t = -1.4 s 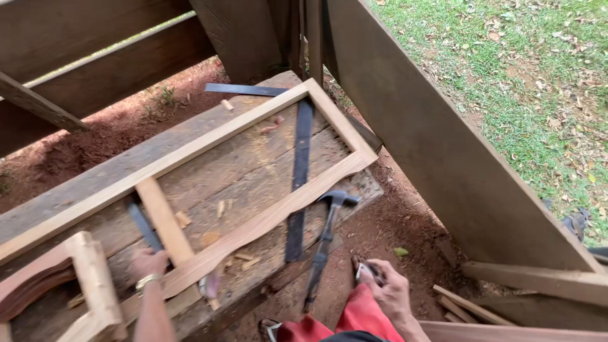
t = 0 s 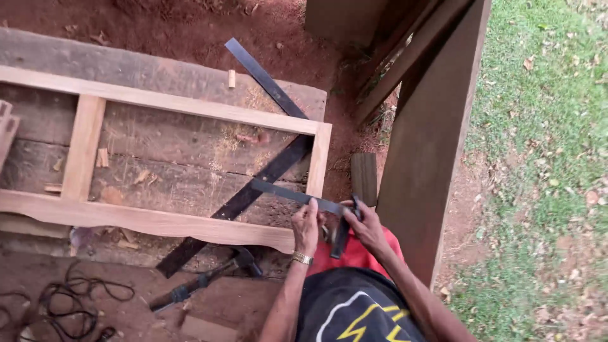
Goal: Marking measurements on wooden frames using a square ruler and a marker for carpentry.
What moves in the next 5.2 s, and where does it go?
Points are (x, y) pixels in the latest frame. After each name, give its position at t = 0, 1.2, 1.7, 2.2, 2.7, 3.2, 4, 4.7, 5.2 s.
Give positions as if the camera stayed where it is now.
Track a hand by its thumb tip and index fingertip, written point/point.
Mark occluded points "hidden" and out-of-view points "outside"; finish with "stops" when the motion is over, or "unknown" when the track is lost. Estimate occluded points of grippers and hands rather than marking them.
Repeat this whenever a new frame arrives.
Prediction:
small try square with black handle: (309, 200) (287, 156) (287, 154) (286, 152) (286, 152) (285, 152) (286, 152) (281, 172) (280, 171)
pen with black cap: (357, 206) (328, 146) (327, 144) (327, 140) (338, 142) (337, 145) (357, 110) (327, 161) (325, 161)
left hand: (313, 200)/(320, 217) (327, 178)/(313, 154) (324, 177)/(313, 154) (323, 177)/(313, 154) (326, 178)/(315, 154) (324, 176)/(315, 154) (323, 178)/(315, 155) (322, 192)/(311, 173) (320, 190)/(309, 173)
right hand: (347, 210)/(346, 201) (324, 158)/(331, 160) (324, 157)/(330, 159) (325, 155)/(331, 157) (323, 145)/(317, 141) (319, 150)/(322, 144) (335, 115)/(340, 125) (327, 176)/(327, 176) (326, 174)/(326, 175)

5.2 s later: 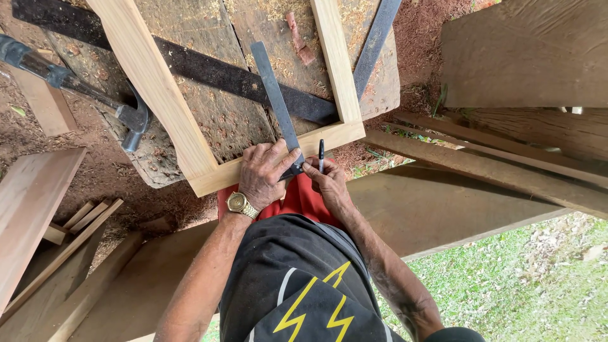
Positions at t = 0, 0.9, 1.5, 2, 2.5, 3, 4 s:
small try square with black handle: (279, 108) (278, 109) (279, 108) (278, 127) (240, 151) (272, 136) (258, 123)
pen with black cap: (321, 157) (323, 172) (321, 172) (297, 183) (273, 195) (249, 206) (261, 187)
left hand: (284, 171)/(298, 150) (279, 173)/(296, 151) (281, 176)/(297, 152) (275, 191)/(279, 169) (261, 227)/(228, 210) (237, 208)/(226, 195) (271, 173)/(276, 178)
right hand: (305, 166)/(304, 167) (311, 154)/(315, 151) (307, 156)/(312, 153) (363, 159)/(350, 158) (259, 220)/(248, 193) (295, 200)/(283, 177) (302, 176)/(284, 164)

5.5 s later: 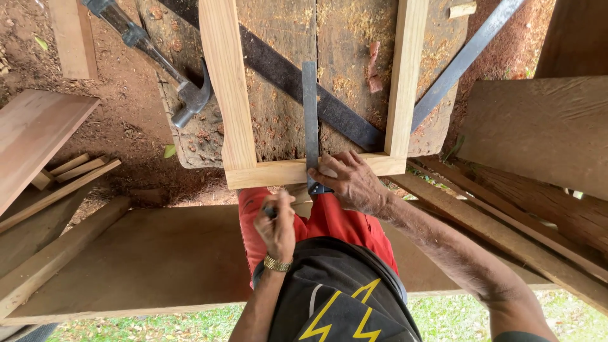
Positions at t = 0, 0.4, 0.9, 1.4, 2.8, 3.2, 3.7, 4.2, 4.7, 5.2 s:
small try square with black handle: (311, 130) (310, 128) (309, 127) (309, 129) (285, 128) stops
pen with black cap: (272, 211) (298, 204) (297, 204) (289, 212) (272, 203) (269, 201) (269, 201) (249, 220) (265, 208) (262, 205)
left hand: (282, 195)/(291, 206) (301, 191)/(301, 177) (298, 189)/(301, 176) (289, 196)/(295, 189) (288, 187)/(291, 187) (287, 187)/(291, 187) (287, 187)/(290, 189) (226, 214)/(245, 181) (262, 182)/(272, 174) (262, 180)/(271, 171)
right hand: (334, 190)/(311, 170) (336, 194)/(311, 171) (331, 191)/(309, 170) (334, 191)/(309, 171) (301, 199)/(283, 175) (301, 201)/(282, 175) (300, 200)/(283, 173) (307, 196)/(282, 173) (303, 203)/(280, 175) (305, 201)/(281, 175)

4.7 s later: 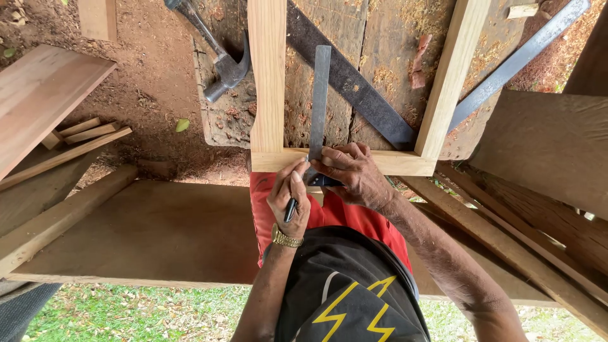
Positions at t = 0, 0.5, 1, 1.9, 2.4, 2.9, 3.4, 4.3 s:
small try square with black handle: (318, 116) (318, 115) (317, 117) (416, 152) (457, 149) (441, 186) (335, 207) (328, 176)
pen with black cap: (295, 197) (292, 194) (292, 195) (252, 151) (256, 161) (252, 190) (193, 205) (300, 214)
long light wooden frame: (361, 57) (361, 57) (361, 57) (358, 40) (359, 27) (346, 66) (348, 72) (348, 72)
left hand: (295, 171)/(305, 163) (295, 168)/(304, 160) (293, 168)/(303, 162) (278, 143)/(250, 154) (282, 163)/(253, 156) (277, 195)/(250, 184) (218, 195)/(208, 197) (320, 206)/(313, 211)
right hand: (329, 195)/(312, 165) (331, 194)/(312, 164) (334, 193)/(314, 167) (428, 194)/(439, 182) (423, 170)/(433, 179) (410, 205)/(424, 214) (374, 263)/(344, 233) (354, 200)/(337, 177)

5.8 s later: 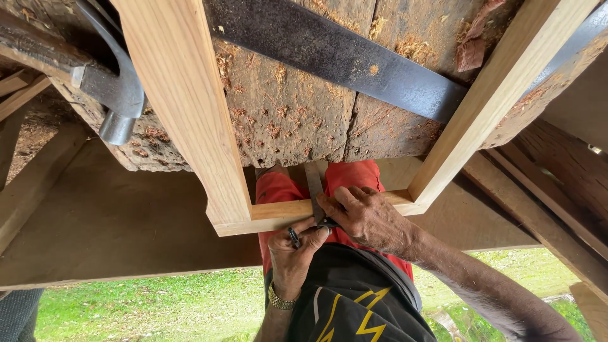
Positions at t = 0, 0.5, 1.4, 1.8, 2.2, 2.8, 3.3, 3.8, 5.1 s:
pen with black cap: (295, 237) (294, 236) (244, 251) (273, 206) (278, 211) (282, 205) stops
left hand: (324, 230)/(319, 220) (324, 230)/(319, 218) (262, 239)/(269, 222) (289, 215)/(296, 204) (299, 210)/(289, 204) (302, 202)/(295, 195) (300, 204)/(285, 198) (300, 202)/(287, 196) (301, 201)/(296, 189)

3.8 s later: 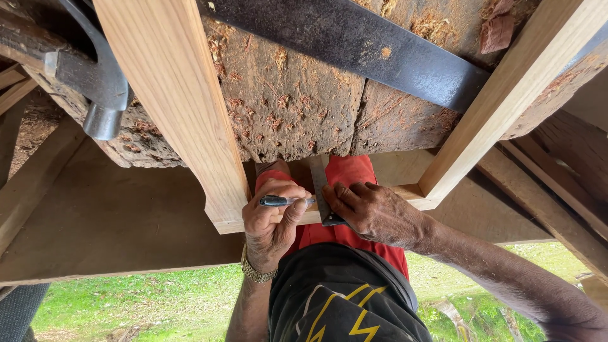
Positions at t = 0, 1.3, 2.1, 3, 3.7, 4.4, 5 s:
small try square with black handle: (320, 192) (319, 192) (319, 192) (305, 196) (290, 196) stops
pen with black cap: (284, 200) (287, 198) (296, 195) (257, 252) (264, 244) (219, 257) (233, 241)
left hand: (307, 200)/(293, 194) (308, 198)/(303, 186) (316, 192)/(309, 190) (293, 240)/(284, 236) (300, 232)/(292, 220) (266, 255)/(253, 232) (258, 232)/(252, 220)
right hand: (345, 219)/(328, 189) (346, 217)/(329, 190) (342, 217)/(329, 195) (331, 225)/(310, 195) (312, 224)/(293, 195) stops

